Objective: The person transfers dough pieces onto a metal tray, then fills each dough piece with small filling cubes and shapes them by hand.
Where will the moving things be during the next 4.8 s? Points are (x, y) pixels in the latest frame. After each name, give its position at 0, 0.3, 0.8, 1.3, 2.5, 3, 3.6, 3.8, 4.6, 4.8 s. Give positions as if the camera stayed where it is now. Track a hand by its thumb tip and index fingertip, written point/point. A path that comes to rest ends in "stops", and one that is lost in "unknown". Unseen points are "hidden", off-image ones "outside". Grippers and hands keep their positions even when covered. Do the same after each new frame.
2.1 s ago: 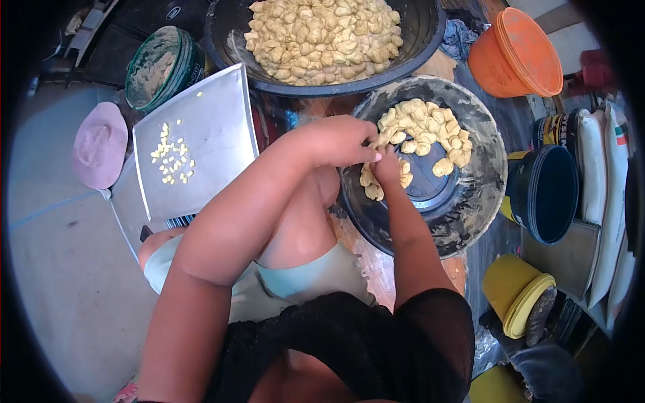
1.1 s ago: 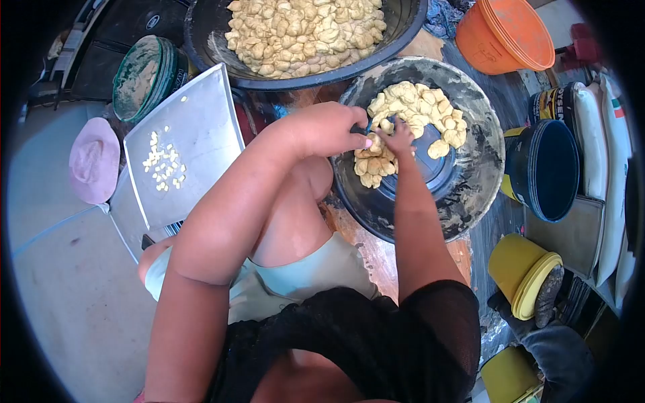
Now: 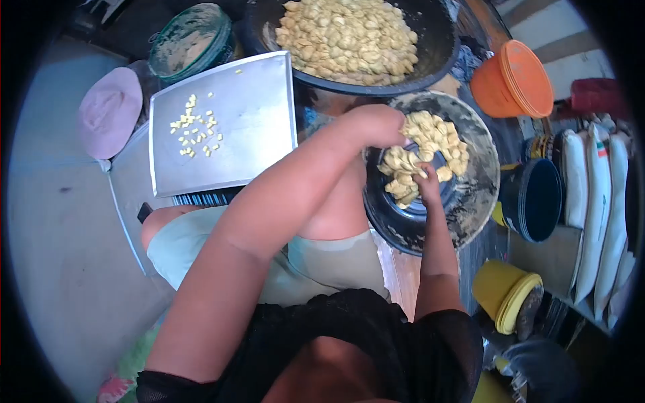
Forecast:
large clump of dough pieces: (402, 175) (385, 180) (391, 181) (439, 159) (252, 112) (246, 114) stops
small handful of dough pieces: hidden hidden hidden (407, 196) hidden (416, 186) (403, 172) (399, 174) (404, 96) (297, 62)
round dough piece: hidden hidden hidden hidden hidden (306, 133) (306, 133) (306, 133) (310, 212) (276, 229)
left hand: (405, 146)/(397, 131) (397, 156)/(389, 142) (409, 144)/(402, 132) (437, 119)/(410, 91) (232, 144)/(228, 123) (404, 196)/(413, 180) (331, 167)/(336, 165) (328, 149)/(322, 141) (304, 213)/(309, 197) (268, 235)/(279, 213)
right hand: (414, 179)/(416, 166) (376, 181)/(399, 162) (383, 178)/(392, 165) (460, 149)/(449, 135) (227, 90)/(227, 63) (411, 182)/(431, 196) (396, 178)/(402, 166) (391, 185)/(397, 175) (402, 116)/(404, 94) (306, 85)/(300, 62)

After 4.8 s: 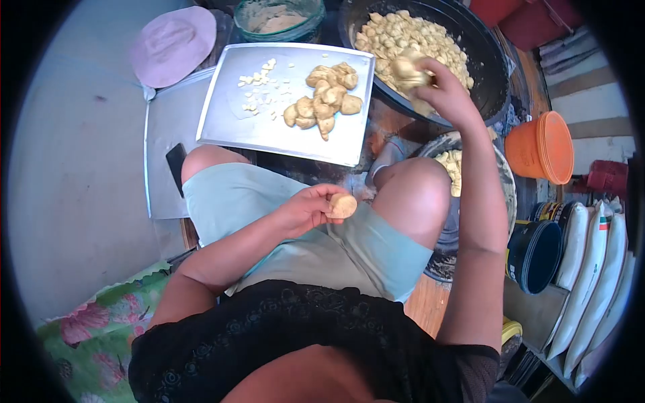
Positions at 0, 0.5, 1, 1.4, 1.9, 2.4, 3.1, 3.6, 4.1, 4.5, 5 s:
small handful of dough pieces: (409, 72) (326, 57) (329, 58) (329, 58) (329, 58) (329, 58) (329, 58) (329, 58) (329, 58) hidden hidden
round dough piece: (342, 206) (278, 109) (223, 87) (191, 76) (200, 67) (197, 69) (201, 66) (208, 64) (217, 62) (235, 57) (249, 43)
left hand: (331, 209)/(345, 193) (270, 112)/(287, 93) (256, 105)/(268, 95) (187, 79)/(194, 65) (189, 60)/(196, 55) (186, 63)/(193, 57) (190, 59)/(199, 53) (197, 61)/(207, 51) (213, 56)/(219, 48) (237, 56)/(237, 44) (218, 51)/(231, 54)
right hand: (415, 92)/(413, 72) (333, 71)/(324, 58) (241, 121)/(240, 80) (279, 105)/(271, 94) (258, 80)/(258, 76) (360, 67)/(361, 60) (262, 79)/(264, 77) (259, 75)/(259, 69) (215, 74)/(221, 66) (232, 53)/(233, 46) (238, 31)/(246, 28)

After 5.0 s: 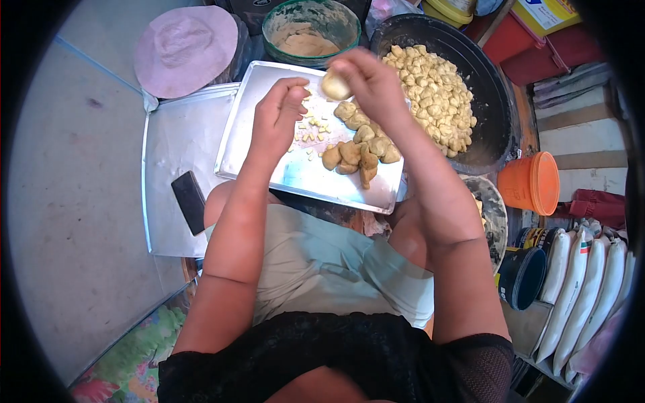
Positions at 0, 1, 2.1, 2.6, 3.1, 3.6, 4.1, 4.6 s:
long dough piece: (332, 157) (313, 111) (293, 104) (279, 129) (327, 91) hidden hidden hidden
dough piece: (350, 152) (350, 152) (350, 152) (350, 152) (350, 152) (347, 150) (326, 106) (269, 85)
left hand: (303, 87)/(309, 91) (317, 108)/(315, 94) (283, 83)/(298, 78) (249, 81)/(280, 74) (312, 105)/(313, 94) (293, 94)/(291, 92) (342, 113)/(337, 103) (266, 89)/(266, 72)
right hand: (333, 67)/(334, 63) (319, 93)/(318, 90) (306, 87)/(308, 75) (282, 139)/(279, 129) (321, 76)/(322, 74) (355, 156)/(340, 137) (342, 91)/(339, 95) (326, 135)/(322, 133)

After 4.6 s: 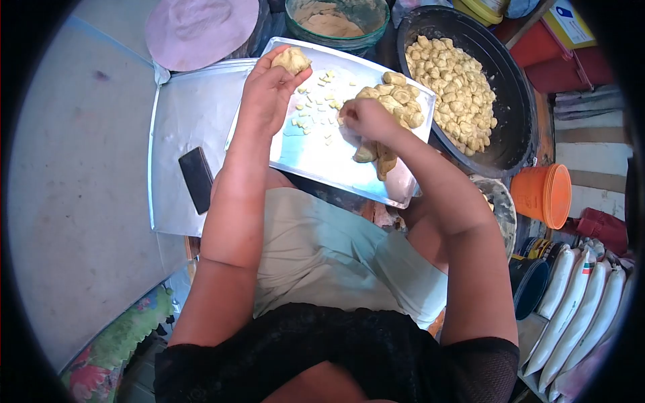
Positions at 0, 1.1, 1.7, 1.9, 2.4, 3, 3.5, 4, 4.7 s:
dough piece: (291, 61) (246, 58) (269, 63) (287, 64) (303, 66) (475, 40) hidden hidden hidden
tapered dough piece: (365, 153) (365, 153) (365, 153) (365, 153) (365, 153) (365, 153) (355, 125) (289, 72) (298, 65)
small pale filling cube: hidden hidden (318, 106) (330, 59) (305, 53) hidden hidden hidden hidden
small pale filling cube: hidden hidden hidden hidden hidden hidden hidden (326, 136) (326, 61)
left hand: (288, 65)/(289, 48) (237, 56)/(246, 51) (265, 59)/(270, 54) (285, 60)/(288, 55) (301, 63)/(307, 51) (323, 80)/(316, 70) (338, 100)/(333, 91) (284, 69)/(286, 52) (288, 57)/(302, 51)
right hand: (347, 120)/(343, 118) (314, 125)/(308, 121) (325, 103)/(319, 105) (338, 58)/(333, 59) (310, 84)/(308, 72) (466, 36)/(475, 32) (352, 126)/(351, 122) (335, 137)/(327, 135) (324, 64)/(326, 56)

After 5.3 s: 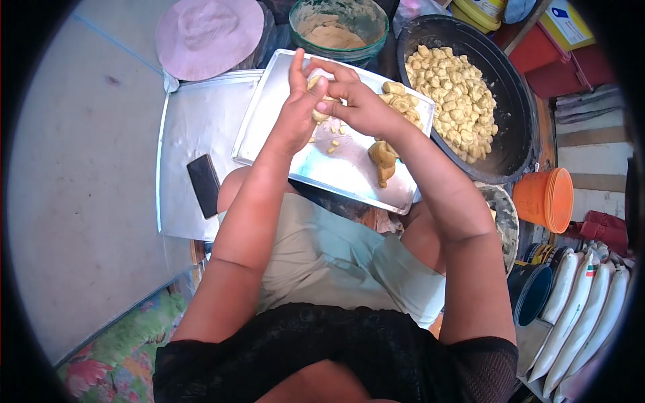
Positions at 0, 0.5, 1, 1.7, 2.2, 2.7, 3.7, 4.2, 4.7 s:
tapered dough piece: (319, 99) (339, 88) (437, 80) hidden hidden hidden hidden hidden hidden
dough piece: (367, 105) (367, 105) (367, 105) (324, 82) (302, 75) (305, 80) (444, 37) hidden hidden
oval dough piece: (393, 89) (393, 89) (393, 89) (393, 89) (393, 89) (393, 89) (393, 89) (384, 79) (313, 86)
left hand: (318, 77)/(313, 57) (333, 78)/(335, 74) (349, 124)/(343, 99) (321, 76)/(324, 68) (294, 70)/(297, 60) (306, 73)/(307, 58) (321, 75)/(332, 83) (306, 70)/(312, 77) (310, 70)/(312, 70)
right hand: (316, 111)/(317, 102) (333, 94)/(326, 69) (428, 83)/(431, 68) (333, 77)/(333, 71) (338, 75)/(341, 71) (309, 96)/(305, 79) (439, 35)/(448, 23) (379, 73)/(383, 71) (338, 114)/(332, 110)

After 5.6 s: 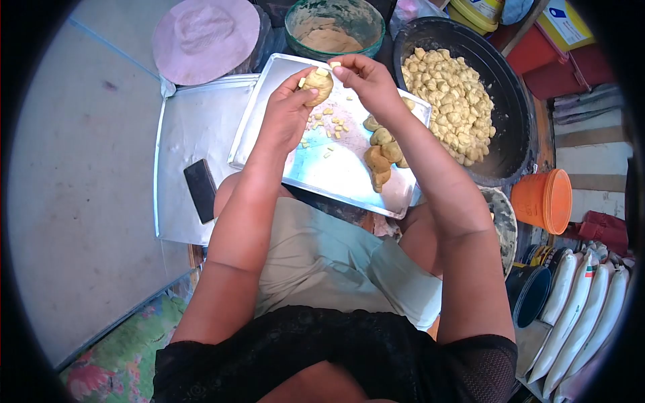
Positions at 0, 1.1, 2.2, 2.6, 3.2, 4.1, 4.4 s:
oval dough piece: (317, 87) (323, 91) (354, 79) hidden hidden hidden hidden
dough piece: hidden hidden hidden (397, 106) (337, 92) (292, 80) (291, 81)
left hand: (315, 90)/(317, 70) (327, 91)/(314, 56) (297, 73)/(294, 53) (309, 76)/(315, 74) (336, 93)/(338, 85) (288, 74)/(292, 71) (285, 75)/(290, 72)
right hand: (335, 73)/(329, 68) (324, 89)/(327, 76) (355, 85)/(346, 59) (392, 107)/(391, 94) (345, 76)/(344, 79) (335, 103)/(330, 96) (328, 109)/(324, 102)

